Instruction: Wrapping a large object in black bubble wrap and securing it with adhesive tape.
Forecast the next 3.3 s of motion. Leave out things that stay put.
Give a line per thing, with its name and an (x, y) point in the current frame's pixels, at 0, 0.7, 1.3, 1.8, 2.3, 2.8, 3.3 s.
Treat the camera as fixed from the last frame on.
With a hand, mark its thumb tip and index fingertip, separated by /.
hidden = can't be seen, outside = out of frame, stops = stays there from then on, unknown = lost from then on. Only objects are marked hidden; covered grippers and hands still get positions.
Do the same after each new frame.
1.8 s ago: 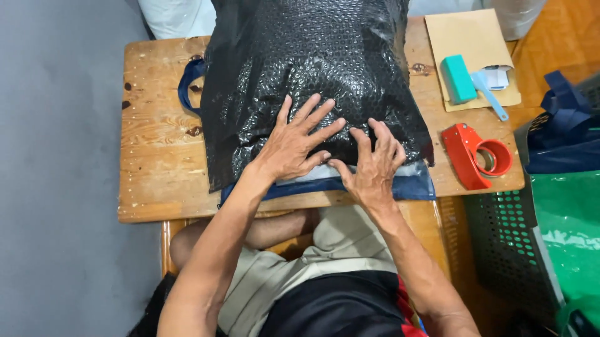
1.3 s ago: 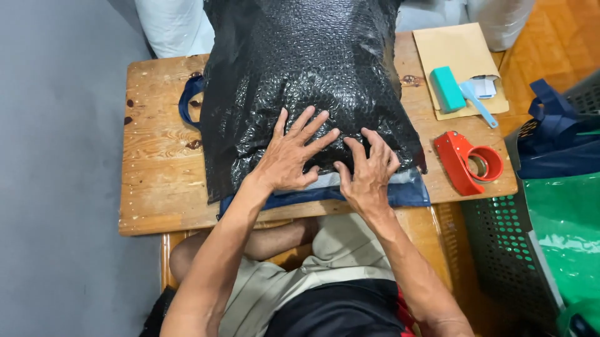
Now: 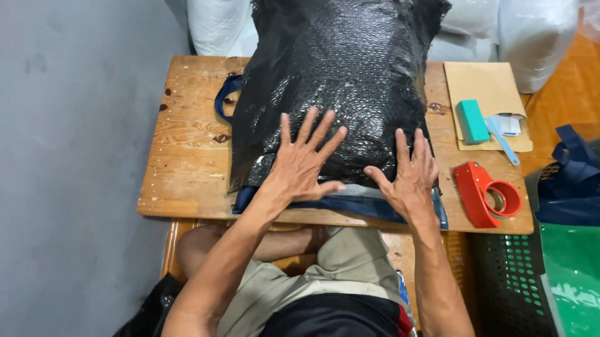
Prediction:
large bag bundled in black bubble wrap: (337, 92) (334, 101) (333, 113) (334, 114) (344, 94) (351, 95) (351, 100)
left hand: (336, 184)/(345, 130) (334, 179)/(335, 131) (330, 180)/(337, 130) (339, 179)/(336, 132) (329, 188)/(338, 129) (286, 48)/(274, 52) (300, 35)/(285, 63)
right hand: (366, 170)/(400, 131) (366, 169)/(396, 131) (347, 183)/(379, 140) (352, 178)/(377, 142) (361, 192)/(384, 141) (414, 90)/(426, 78) (406, 46)/(407, 62)

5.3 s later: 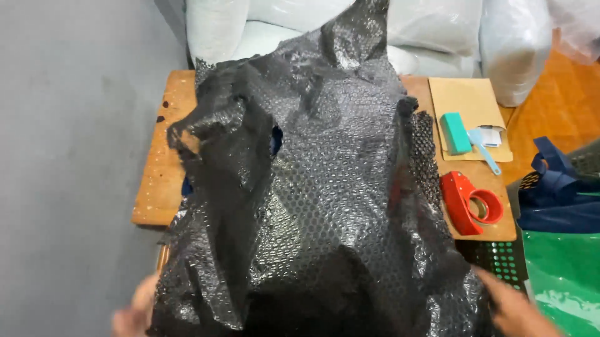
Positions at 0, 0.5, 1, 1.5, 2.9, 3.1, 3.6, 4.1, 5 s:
large bag bundled in black bubble wrap: (309, 201) (313, 202) (322, 191) (315, 189) (324, 201) (321, 200) (330, 151) (301, 52) (306, 164)
left hand: (118, 326)/(159, 296) (202, 151)/(216, 165) (223, 128)/(224, 127) (222, 110)/(221, 126) (268, 86)/(265, 93) (273, 89)/(249, 96) (247, 25)/(242, 27) (157, 49)/(131, 25) (226, 292)/(209, 281)
right hand: (488, 310)/(472, 269) (412, 89)/(403, 101) (421, 88)/(422, 85) (409, 93)/(409, 99) (401, 98)/(400, 98) (395, 96)/(401, 101) (424, 45)/(427, 52) (537, 32)/(564, 5) (433, 261)/(416, 231)

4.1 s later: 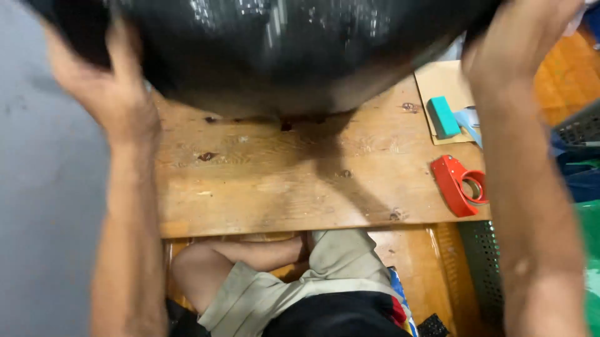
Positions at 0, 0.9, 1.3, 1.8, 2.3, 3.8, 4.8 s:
large bag bundled in black bubble wrap: (286, 42) (299, 155) (295, 158) (294, 161) (301, 162) (301, 193) (305, 156)
left hand: (128, 49)/(94, 24) (231, 289)/(213, 280) (183, 292)/(177, 273) (138, 277)/(143, 264) (228, 185)/(217, 169) (162, 321)/(198, 292) (212, 177)/(217, 167)
right hand: (533, 3)/outside (433, 242)/(414, 213) (433, 260)/(428, 226) (455, 207)/(447, 186) (333, 148)/(331, 143) (408, 277)/(408, 274) (387, 171)/(383, 156)

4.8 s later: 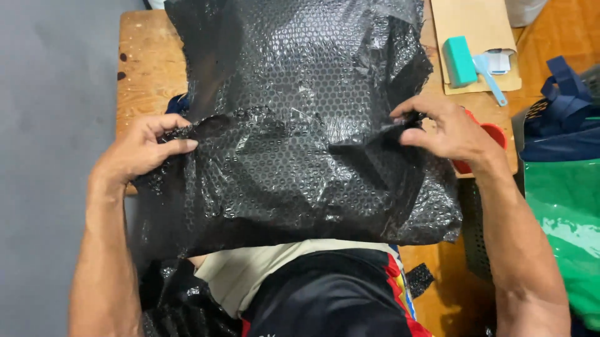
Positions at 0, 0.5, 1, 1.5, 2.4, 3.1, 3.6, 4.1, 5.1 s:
large bag bundled in black bubble wrap: (302, 122) (302, 125) (300, 128) (304, 125) (328, 111) (324, 112) (323, 116) (316, 113) (293, 116)
left hand: (188, 148)/(193, 134) (178, 147)/(182, 134) (183, 142)/(189, 129) (244, 126)/(246, 93) (346, 181)/(360, 137) (347, 183)/(360, 141) (346, 184)/(361, 141) (352, 182)/(357, 122) (184, 140)/(181, 132)
right hand: (401, 141)/(397, 120) (414, 164)/(403, 113) (414, 108)/(409, 94) (411, 142)/(408, 129) (464, 126)/(451, 91) (413, 107)/(402, 110) (411, 92)/(406, 81) (404, 107)/(405, 93) (283, 184)/(296, 133)

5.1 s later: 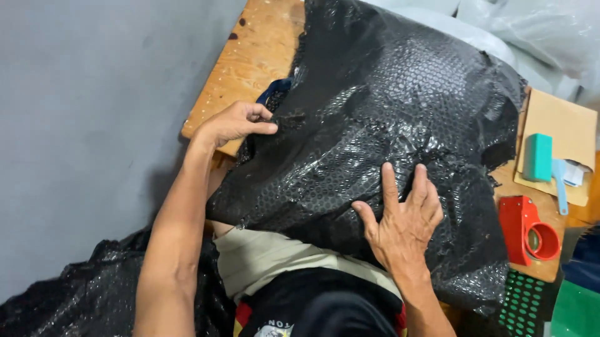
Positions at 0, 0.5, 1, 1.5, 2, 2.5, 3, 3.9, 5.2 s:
large bag bundled in black bubble wrap: (384, 150) (382, 150) (390, 142) (392, 135) (396, 127) (408, 134) (399, 132) stops
left hand: (274, 127)/(271, 119) (272, 99)/(266, 101) (345, 206)/(334, 192) (367, 223)/(368, 181) (369, 125)/(393, 82) (375, 114)/(375, 97) (361, 108)/(362, 97) (362, 105)/(361, 94) (366, 105)/(367, 97)
right hand: (351, 205)/(384, 167) (353, 201)/(386, 165) (352, 193)/(386, 158) (367, 166)/(392, 135) (433, 145)/(445, 115) (469, 136)/(482, 129) (444, 124)/(481, 112) (555, 225)/(529, 223) (348, 156)/(378, 114)

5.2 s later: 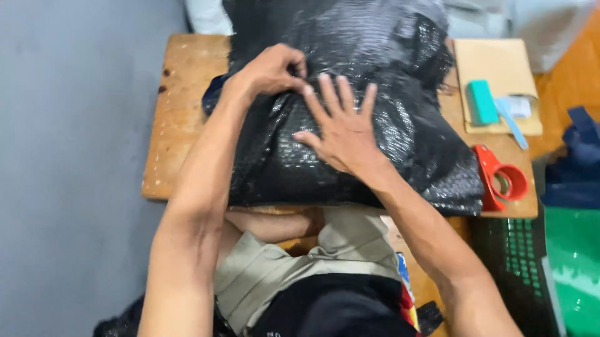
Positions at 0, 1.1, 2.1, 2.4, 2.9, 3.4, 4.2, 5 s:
large bag bundled in black bubble wrap: (337, 98) (313, 110) (355, 109) (359, 105) (381, 99) (369, 103) (357, 105) (352, 108)
left hand: (302, 88)/(300, 81) (189, 182)/(188, 185) (385, 165)/(386, 118) (395, 164)/(388, 112) (390, 160)/(397, 97) (388, 159)/(395, 101) (389, 160)/(389, 103) (366, 163)/(381, 91)
right hand: (297, 135)/(311, 90) (299, 137)/(314, 89) (447, 89)/(458, 74) (450, 85)/(442, 94) (504, 77)/(480, 73) (458, 119)/(456, 102) (474, 113)/(482, 105) (371, 117)/(385, 84)

